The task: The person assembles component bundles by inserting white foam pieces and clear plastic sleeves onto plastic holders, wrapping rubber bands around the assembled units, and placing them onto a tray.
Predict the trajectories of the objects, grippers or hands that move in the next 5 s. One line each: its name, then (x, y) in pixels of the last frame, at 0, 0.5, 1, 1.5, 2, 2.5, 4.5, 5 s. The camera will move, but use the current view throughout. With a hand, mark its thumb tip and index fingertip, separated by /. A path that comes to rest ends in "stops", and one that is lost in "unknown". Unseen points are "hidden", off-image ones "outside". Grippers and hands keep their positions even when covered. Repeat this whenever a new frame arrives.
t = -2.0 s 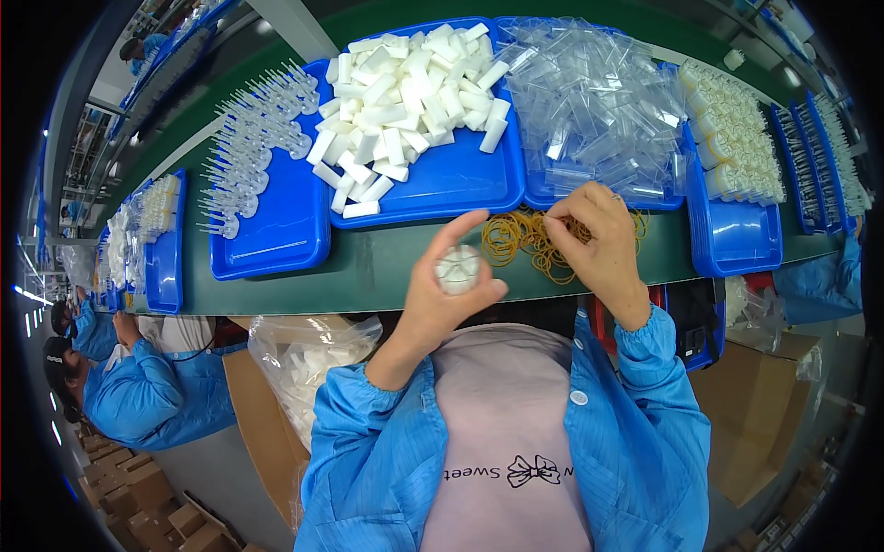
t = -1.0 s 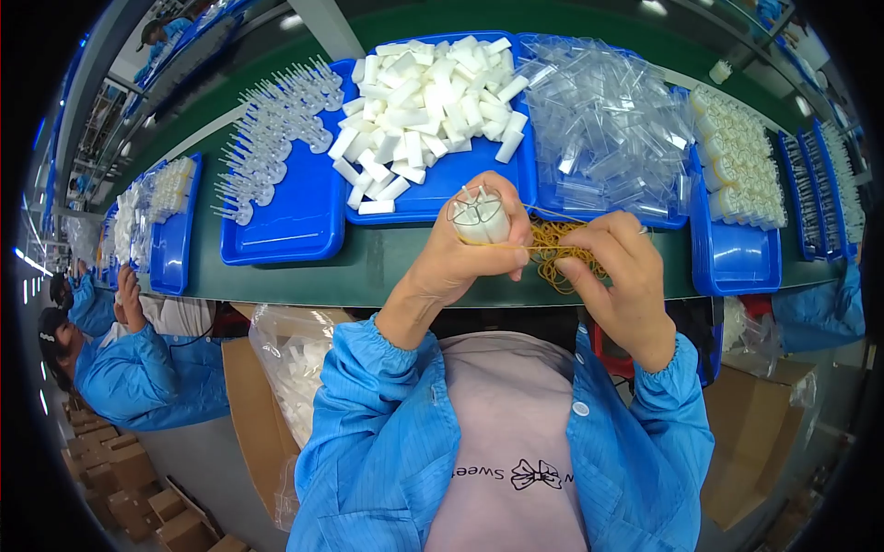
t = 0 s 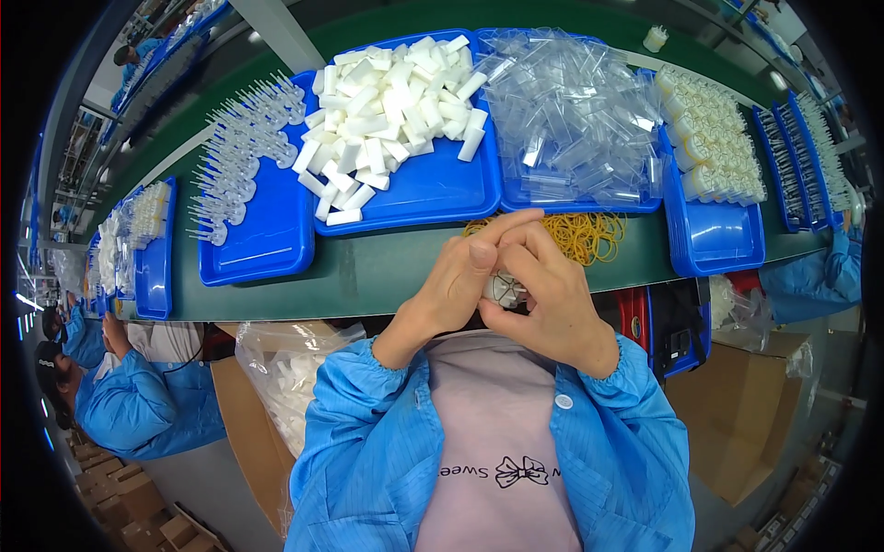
sleeved white foam bundle: (504, 287) (669, 230) (756, 225) stops
yellow rubber band: (588, 245) (669, 230) hidden hidden hidden hidden hidden hidden
left hand: (482, 244)/(533, 209) (360, 248)/(406, 221) (263, 230)/(296, 216) (262, 227)/(291, 214) (263, 233)/(292, 223) unknown
right hand: (492, 300)/(489, 265) (672, 254)/(686, 216) (752, 224)/(767, 213) (758, 227)/(781, 214) (676, 215)/(686, 193) (656, 192)/(671, 146) (636, 225)/(641, 210) (642, 271)/(644, 237)

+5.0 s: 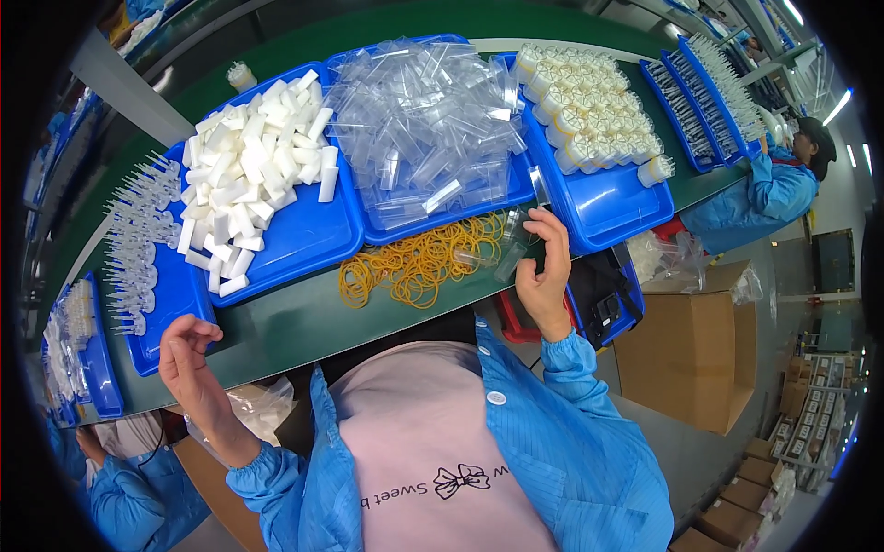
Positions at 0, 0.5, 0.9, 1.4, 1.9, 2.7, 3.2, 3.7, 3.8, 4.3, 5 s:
white foam piece: hidden hidden hidden hidden hidden hidden (304, 213) (444, 326) (440, 326) (486, 299) (495, 291)
white foam piece: hidden hidden hidden hidden hidden (183, 262) (180, 256) (242, 229) hidden hidden hidden
clear plastic sleeve: hidden (542, 179) (522, 202) (512, 219) hidden hidden hidden hidden hidden hidden hidden
left hand: (170, 339)/(190, 318) (169, 342)/(188, 321) (166, 343)/(184, 321) (164, 343)/(180, 321) (155, 279)/(146, 270) (151, 285)/(142, 270) (172, 280)/(178, 260) (241, 246)/(236, 214) (290, 215)/(290, 183) (313, 136)/(315, 91) (333, 119)/(344, 69)
right hand: (536, 259)/(528, 227) (543, 258)/(530, 200) (542, 279)/(523, 226) (526, 276)/(494, 236) (414, 198)/(374, 153) (333, 232)/(315, 229) (318, 215)/(305, 207) (448, 340)/(431, 314) (447, 338)/(427, 313) (485, 312)/(472, 287) (494, 303)/(483, 282)

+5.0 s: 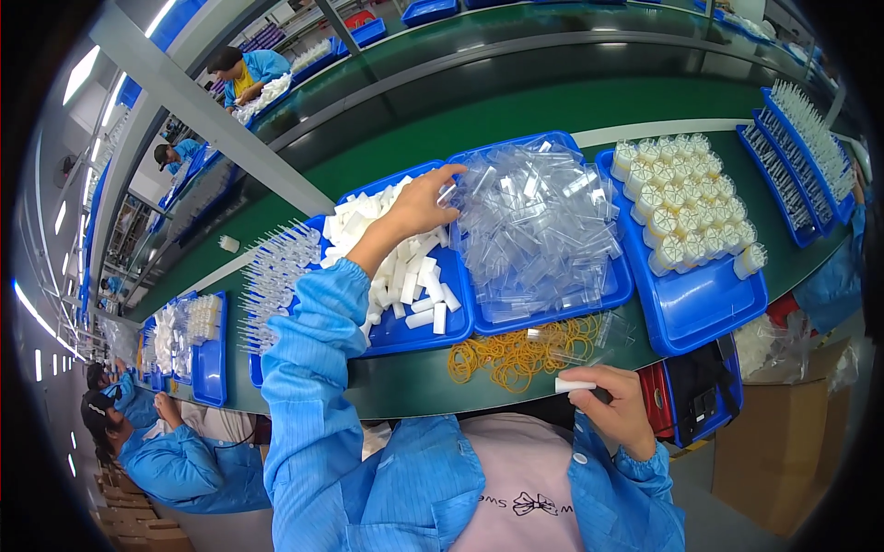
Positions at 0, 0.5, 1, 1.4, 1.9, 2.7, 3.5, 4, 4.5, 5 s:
white foam piece: (575, 385) (566, 394) (607, 393) (620, 377) (608, 389) (535, 416) (541, 437) (540, 435) (526, 424) (527, 417)
clear plastic sleeve: (447, 193) (429, 177) (529, 118) hidden hidden hidden hidden hidden hidden hidden
left hand: (455, 215)/(463, 170) (444, 196)/(446, 154) (533, 120)/(550, 97) (569, 140)/(565, 139) (564, 126)/(554, 140) (441, 246)/(447, 199) (460, 283)/(464, 216) (435, 258)/(433, 226) (439, 184)/(431, 166) (438, 232)/(441, 222)
right hand: (573, 396)/(566, 376) (566, 405)/(558, 386) (604, 404)/(602, 381) (616, 387)/(613, 367) (604, 400)/(601, 380) (536, 427)/(523, 408) (541, 449)/(529, 430) (541, 447)/(529, 428) (528, 437)/(517, 417) (530, 428)/(518, 409)

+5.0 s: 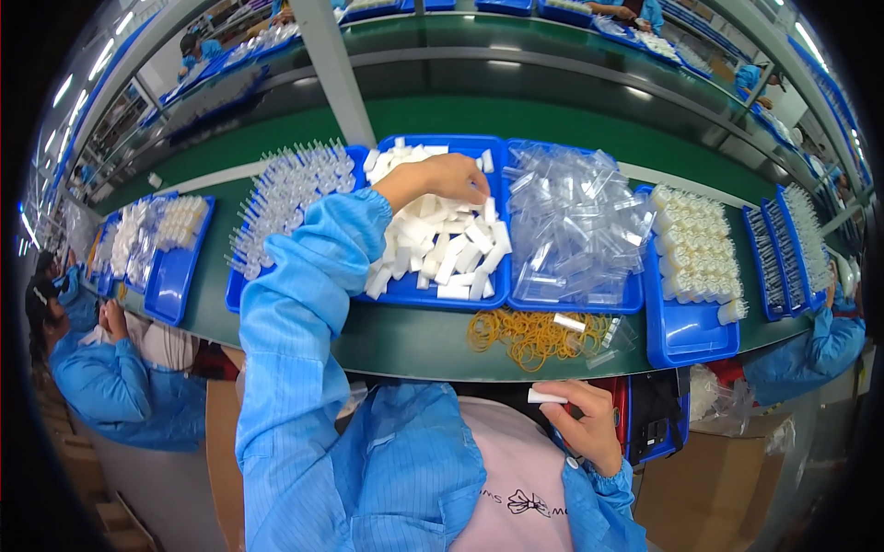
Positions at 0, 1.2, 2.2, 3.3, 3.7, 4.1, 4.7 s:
pronged plastic holder: hidden (303, 223) (486, 394) (479, 382) (459, 367) (446, 345) (486, 362)
white foam piece: (547, 396) (532, 402) (550, 352) (502, 385) (478, 361) (463, 334) (504, 354)
white foam piece: hidden hidden (501, 272) (501, 272) (501, 272) (514, 279) (535, 289)
left hand: (480, 203)/(481, 195) (311, 230)/(303, 219) (473, 416)/(487, 394) (473, 400)/(478, 346) (452, 385)/(451, 359) (440, 361)/(430, 338) (470, 375)/(479, 360)
right hand: (545, 408)/(541, 387) (536, 408)/(536, 396) (566, 346)/(557, 329) (512, 380)/(511, 371) (503, 357)/(499, 336) (500, 279)/(498, 265) (542, 280)/(533, 268)

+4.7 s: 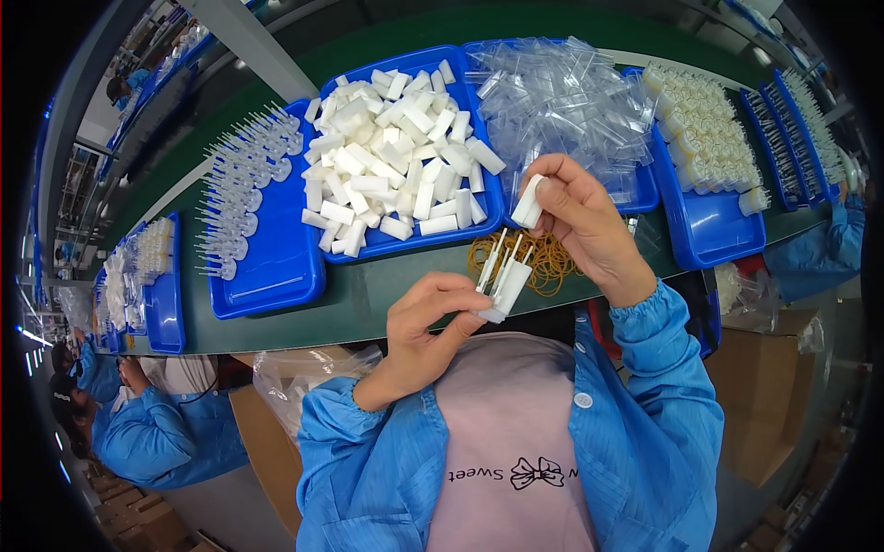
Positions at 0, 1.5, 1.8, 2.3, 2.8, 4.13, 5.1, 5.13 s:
pronged plastic holder: (493, 299) (480, 288) (460, 277) (455, 278) (450, 279) (448, 263) (445, 282) (446, 283)
white foam piece: (511, 286) (501, 275) (480, 259) (477, 260) (473, 262) hidden hidden hidden
white foam piece: (530, 201) (481, 268) (470, 257) (463, 256) (456, 255) hidden hidden hidden
white foam piece: (485, 156) (485, 156) (462, 124) (479, 177) (484, 212) hidden hidden hidden
white foam piece: hidden hidden hidden hidden hidden (472, 175) (454, 264) (455, 265)
left hand: (479, 318)/(484, 300) (470, 308)/(460, 284) (457, 297)/(448, 277) unknown
right hand: (536, 188)/(523, 176) (497, 216)/(499, 202) (479, 150)/(469, 138) (482, 158)/(468, 155) (488, 183)/(485, 187) (481, 154)/(465, 163) (452, 242)/(452, 241) (452, 243)/(453, 244)

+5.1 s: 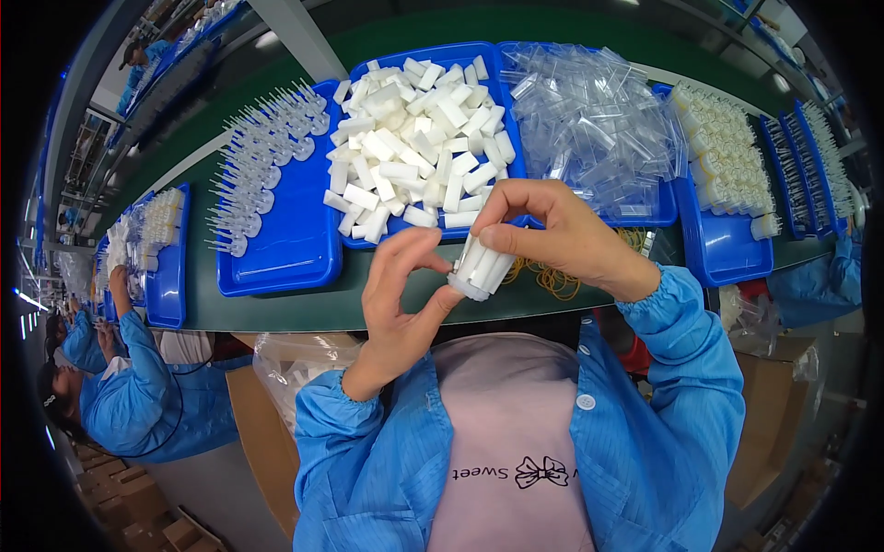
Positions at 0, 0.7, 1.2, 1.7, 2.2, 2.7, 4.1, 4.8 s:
pronged plastic holder: (474, 277) (457, 272) (475, 285) (480, 290) (496, 308) (478, 276) (510, 298) (512, 295)
white foam piece: hidden (476, 160) (493, 189) (492, 263) (509, 294) hidden hidden hidden
clear plastic sleeve: hidden hidden hidden hidden hidden hidden (587, 281) (573, 265)
left hand: (449, 277)/(436, 246) (443, 284)/(447, 267) (456, 300)/(468, 290) (455, 310)/(478, 296) (473, 320)/(466, 309) (487, 300)/(457, 221) (517, 322)/(503, 245) (516, 314)/(511, 251)
right hand: (485, 238)/(484, 239) (488, 157)/(480, 141) (507, 184)/(482, 162) (495, 236)/(483, 229) (509, 279)/(503, 269) (558, 268)/(548, 234) (570, 279)/(579, 266) (546, 268)/(555, 260)

